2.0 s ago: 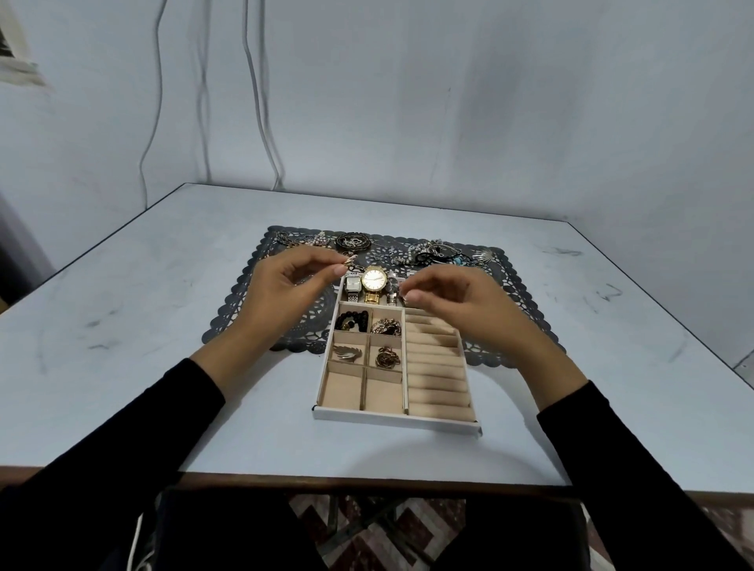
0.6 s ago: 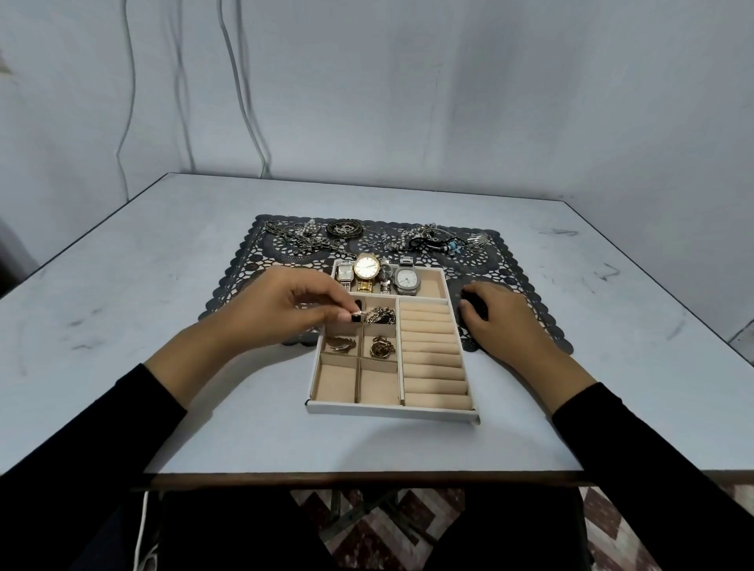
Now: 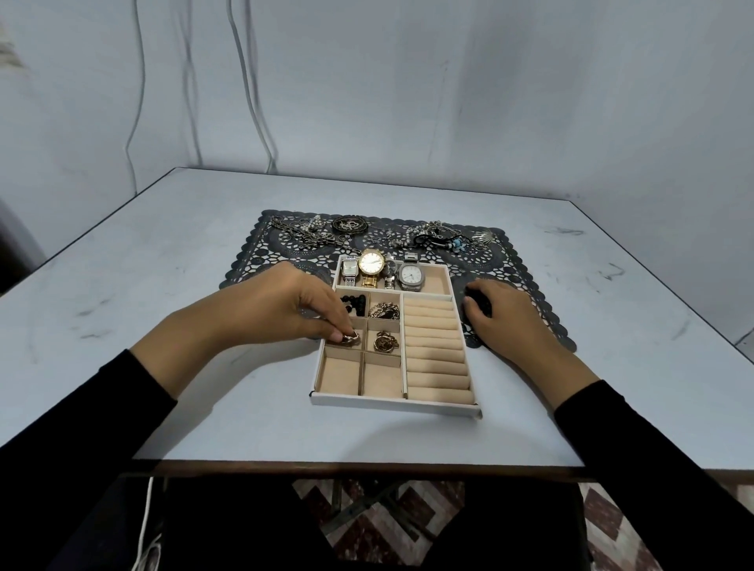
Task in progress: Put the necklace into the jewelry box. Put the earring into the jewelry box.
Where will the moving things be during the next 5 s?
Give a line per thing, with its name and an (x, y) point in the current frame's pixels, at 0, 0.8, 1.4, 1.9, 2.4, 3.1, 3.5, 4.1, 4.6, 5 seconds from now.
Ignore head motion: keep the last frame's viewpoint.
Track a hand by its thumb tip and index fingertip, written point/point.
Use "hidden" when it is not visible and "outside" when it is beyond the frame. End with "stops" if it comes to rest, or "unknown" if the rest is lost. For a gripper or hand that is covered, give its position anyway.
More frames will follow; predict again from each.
left hand: (340, 338)/(356, 326) (321, 249)/(333, 243) (336, 246)/(345, 225) (344, 233)/(354, 223) (338, 223)/(349, 221) (345, 214)/(347, 218) (348, 221)/(351, 218) (348, 222)/(348, 220) (345, 223)/(346, 221) (341, 215)/(341, 216)
right hand: (467, 298)/(467, 287) (472, 281)/(471, 267) (433, 252)/(431, 233) (414, 237)/(408, 223) (391, 229)/(383, 222) (359, 218)/(358, 218) (354, 217)/(355, 219) stops

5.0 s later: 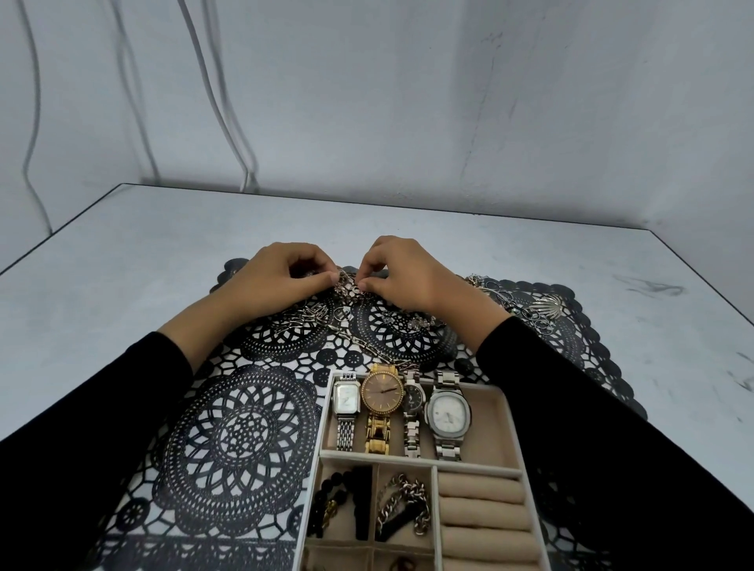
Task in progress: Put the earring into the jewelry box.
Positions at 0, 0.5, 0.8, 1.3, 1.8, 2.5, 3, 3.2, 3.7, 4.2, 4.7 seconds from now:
heart-shaped earring: (355, 290) (359, 290) (358, 287) (379, 263) (385, 281) (413, 368) (403, 526) outside outside outside outside
open heart earring: (344, 278) (341, 262) (339, 258) (331, 248) (320, 274) (329, 359) (342, 417) (343, 426) (342, 420) (341, 420) (341, 432)
left hand: (339, 276)/(339, 277) (333, 265)/(335, 264) (333, 261)/(333, 259) (321, 252)/(321, 251) (306, 282)/(308, 279) (313, 380)/(315, 370) (323, 446)/(329, 432) (324, 456)/(330, 444) (322, 451)/(328, 437) (320, 450)/(326, 434) (323, 463)/(329, 448)
right hand: (358, 281)/(355, 282) (356, 288)/(359, 281) (358, 284)/(361, 284) (380, 265)/(383, 262) (392, 287)/(392, 280) (425, 377)/(417, 355) (423, 539)/(403, 500) outside/(396, 556) outside outside outside/(412, 523)

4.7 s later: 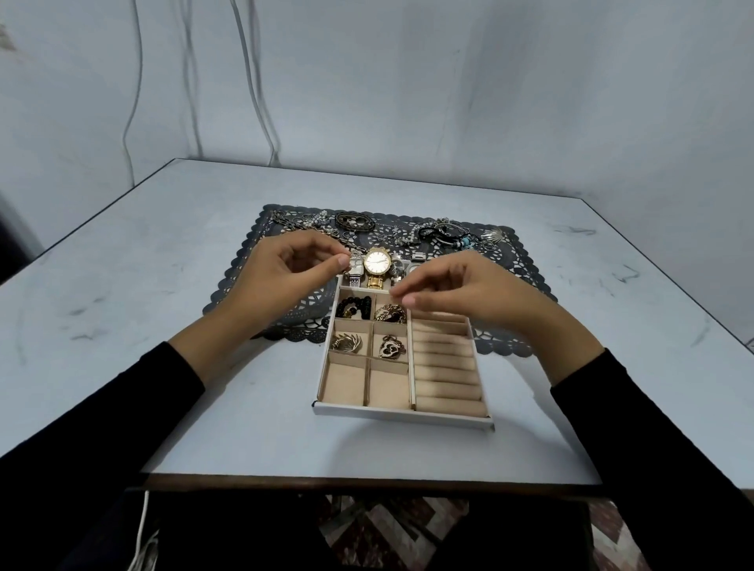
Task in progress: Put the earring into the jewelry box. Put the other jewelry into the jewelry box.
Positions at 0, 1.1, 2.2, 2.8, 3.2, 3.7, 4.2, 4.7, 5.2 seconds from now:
open heart earring: (355, 259) (365, 281) (351, 339) (346, 342) stops
pearl bead bracelet: hidden (416, 232) (416, 232) (416, 232) (416, 232) hidden hidden hidden (423, 208)
left hand: (346, 261)/(350, 253) (356, 285)/(361, 278) (353, 330)/(362, 322) (334, 266)/(345, 253) (337, 255)/(345, 232) (364, 237)/(375, 218) (389, 227)/(398, 222) (390, 231)/(398, 230) (390, 234)/(395, 233)
right hand: (408, 306)/(394, 293) (472, 307)/(471, 291) (473, 306)/(471, 291) (482, 291)/(478, 279) (462, 266)/(458, 248) (420, 237)/(419, 225) (418, 236)/(406, 234) (418, 238)/(415, 237) (425, 210)/(423, 211)

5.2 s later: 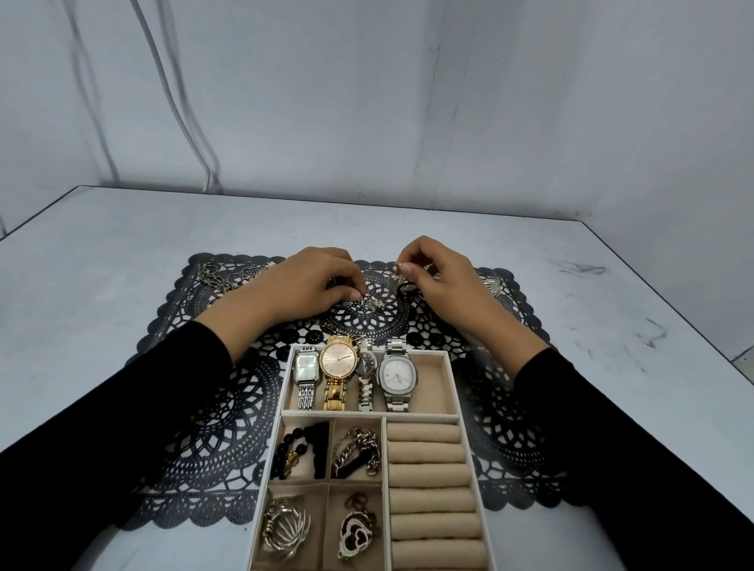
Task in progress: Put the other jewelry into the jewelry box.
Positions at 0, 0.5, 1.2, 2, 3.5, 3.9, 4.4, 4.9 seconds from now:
pearl bead bracelet: (399, 278) (411, 260) (396, 251) (386, 345) (357, 481) (347, 500) (353, 503) (350, 488)
thin silver chain necklace: (371, 300) (370, 282) (356, 271) (304, 329) (277, 327) (266, 319) (257, 318) (269, 319)
left hand: (358, 294)/(365, 292) (360, 264)/(363, 263) (336, 254)/(338, 248) (285, 308)/(287, 297) (253, 311)/(251, 290) (243, 302)/(242, 284) (231, 299)/(230, 278) (248, 302)/(240, 287)
right hand: (402, 264)/(400, 267) (416, 234)/(415, 231) (406, 204)/(405, 197) (401, 287)/(390, 269) (373, 411)/(363, 397) (362, 444)/(347, 423) (370, 448)/(356, 435) (353, 443)/(336, 441)

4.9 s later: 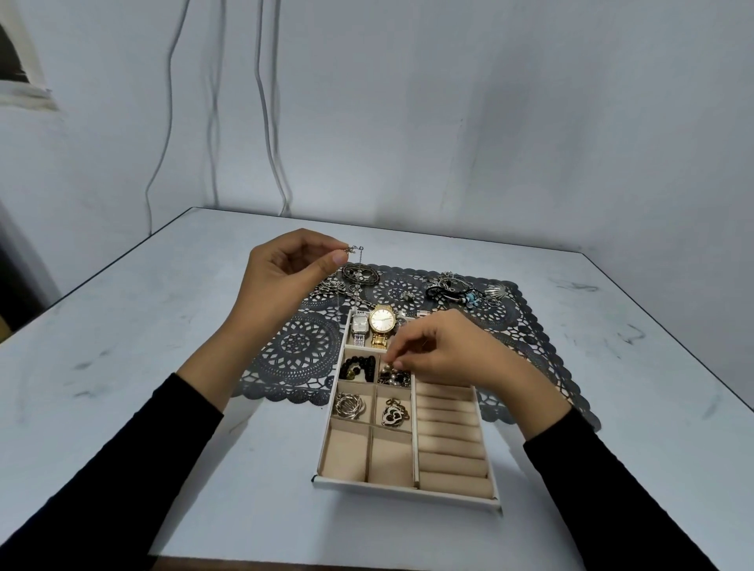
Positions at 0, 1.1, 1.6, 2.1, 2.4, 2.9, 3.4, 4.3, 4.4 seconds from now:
thin silver chain necklace: (359, 260) (367, 274) (382, 294) (380, 314) (371, 313) (360, 313) (359, 311) (365, 338) (366, 351)
left hand: (345, 255)/(343, 245) (354, 267)/(353, 258) (371, 285)/(372, 274) (368, 304)/(372, 291) (359, 300)/(362, 287) (344, 298)/(351, 285) (346, 295)/(353, 283) (354, 328)/(359, 317) (355, 342)/(361, 332)
right hand: (394, 363)/(383, 360) (488, 335)/(485, 320) (482, 348)/(480, 333) stops

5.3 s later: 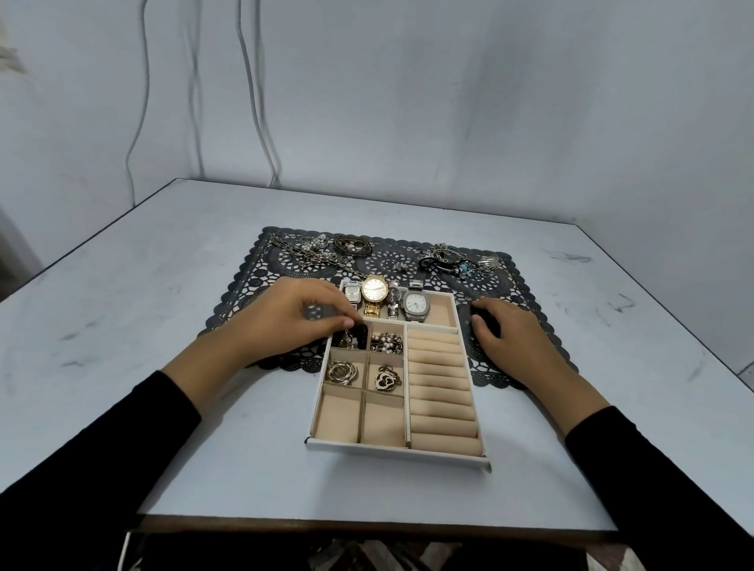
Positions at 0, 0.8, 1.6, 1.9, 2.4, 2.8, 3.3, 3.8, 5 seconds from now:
dark metal bangle: (352, 246) (352, 246) (352, 246) (352, 246) (360, 245) (359, 245) (354, 234) (350, 225) (345, 270)
small silver earring: (402, 267) (402, 267) (402, 267) (402, 267) (402, 265) (409, 255) (411, 241) (408, 235) (403, 302)
left hand: (352, 324)/(364, 315) (337, 272)/(341, 244) (352, 249)/(361, 245) (350, 249)/(352, 247) (350, 251)/(356, 246) (352, 249)/(355, 250) (347, 223)/(352, 221) (347, 206)/(355, 201) (343, 249)/(348, 240)
right hand: (475, 317)/(473, 303) (457, 280)/(459, 260) (403, 269)/(398, 264) (408, 268)/(402, 265) (412, 266)/(406, 265) (415, 251)/(409, 248) (415, 244)/(413, 240) (414, 237)/(414, 229) (415, 304)/(409, 287)

